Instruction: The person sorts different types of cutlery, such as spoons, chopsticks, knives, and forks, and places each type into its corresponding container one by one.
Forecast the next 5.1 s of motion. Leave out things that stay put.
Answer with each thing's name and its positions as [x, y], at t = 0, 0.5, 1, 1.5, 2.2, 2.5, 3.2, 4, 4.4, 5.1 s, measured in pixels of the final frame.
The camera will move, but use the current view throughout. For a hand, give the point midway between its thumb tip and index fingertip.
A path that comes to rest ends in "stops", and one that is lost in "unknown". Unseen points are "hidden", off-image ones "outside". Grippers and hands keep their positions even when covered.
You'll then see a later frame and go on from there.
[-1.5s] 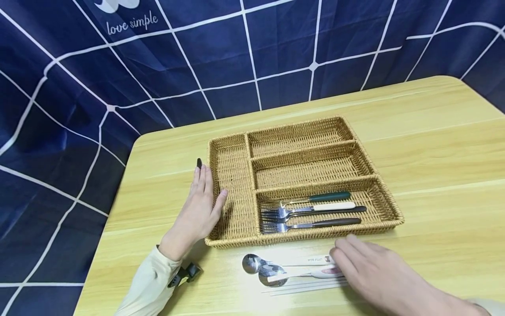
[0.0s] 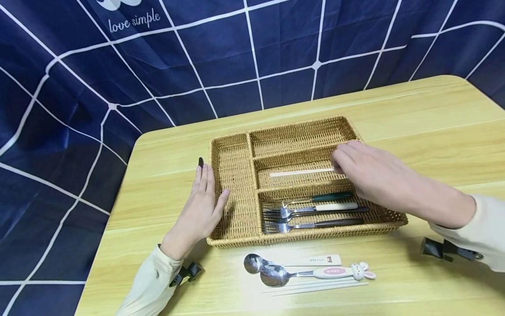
white chopstick: [314, 171] [312, 163] [309, 158] [309, 163] [313, 167] stops
right hand: [354, 170] [352, 163] [350, 159] [348, 163] [342, 165] [340, 166] [347, 180] [328, 310] stops

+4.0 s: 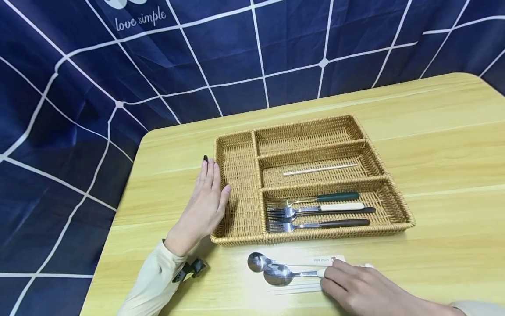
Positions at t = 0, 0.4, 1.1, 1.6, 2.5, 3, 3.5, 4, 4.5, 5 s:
white chopstick: [321, 291] [321, 291] [327, 298] [324, 296] [332, 262] [337, 221] [334, 192] [330, 177] [330, 166] [327, 169]
left hand: [230, 174] [245, 173] stops
right hand: [331, 312] [332, 315] [330, 315] outside [339, 249] [356, 217] [362, 188] [355, 171] [352, 164] [350, 165]

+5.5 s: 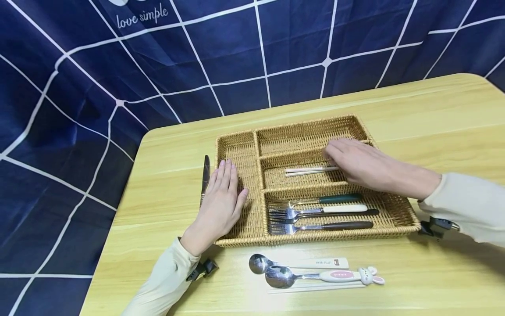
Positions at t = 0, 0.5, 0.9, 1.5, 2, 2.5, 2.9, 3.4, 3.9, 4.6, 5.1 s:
white chopstick: [316, 286] [316, 286] [316, 286] [316, 286] [316, 286] [316, 291] [317, 293] [319, 293] [327, 283] [335, 248] [337, 221]
right hand: [347, 162] [351, 163] [341, 230] [336, 280] [331, 287] [335, 290] [329, 295] [330, 289] [330, 284] [343, 253] [359, 227]

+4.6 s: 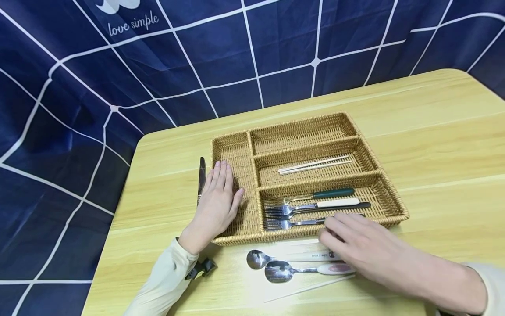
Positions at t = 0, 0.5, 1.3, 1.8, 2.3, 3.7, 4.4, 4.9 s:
white chopstick: [328, 240] [329, 214] [333, 167] [329, 155] [320, 163] [317, 166] stops
right hand: [336, 244] [351, 218] [358, 167] [350, 155] [331, 164] [339, 175] [333, 227] [331, 273]

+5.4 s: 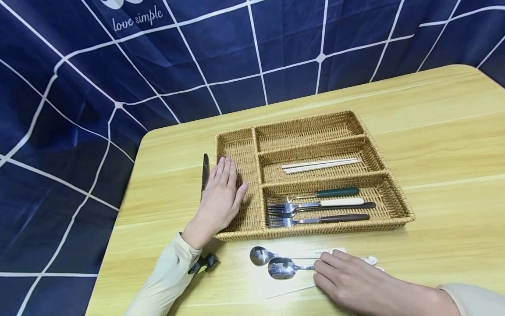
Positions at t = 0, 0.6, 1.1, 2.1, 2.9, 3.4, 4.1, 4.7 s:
white chopstick: [312, 286] [312, 286] [318, 278] [341, 202] [332, 163] [329, 158] [322, 164] [319, 165]
right hand: [336, 282] [328, 280] [333, 271] [382, 197] [377, 161] [366, 157] [355, 162] [342, 168]

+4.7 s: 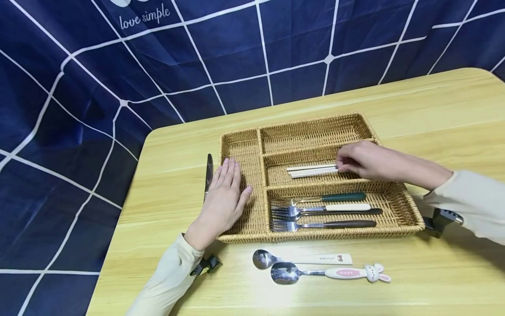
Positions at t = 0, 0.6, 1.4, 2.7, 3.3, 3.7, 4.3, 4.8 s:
spoon with pink and white bunny handle: [329, 273] [329, 273] [328, 276] [336, 260] [339, 226] [339, 194] [331, 155] [320, 129]
right hand: [349, 172] [351, 170] [340, 274] [349, 256] [356, 219] [354, 192] [347, 155] [338, 131]

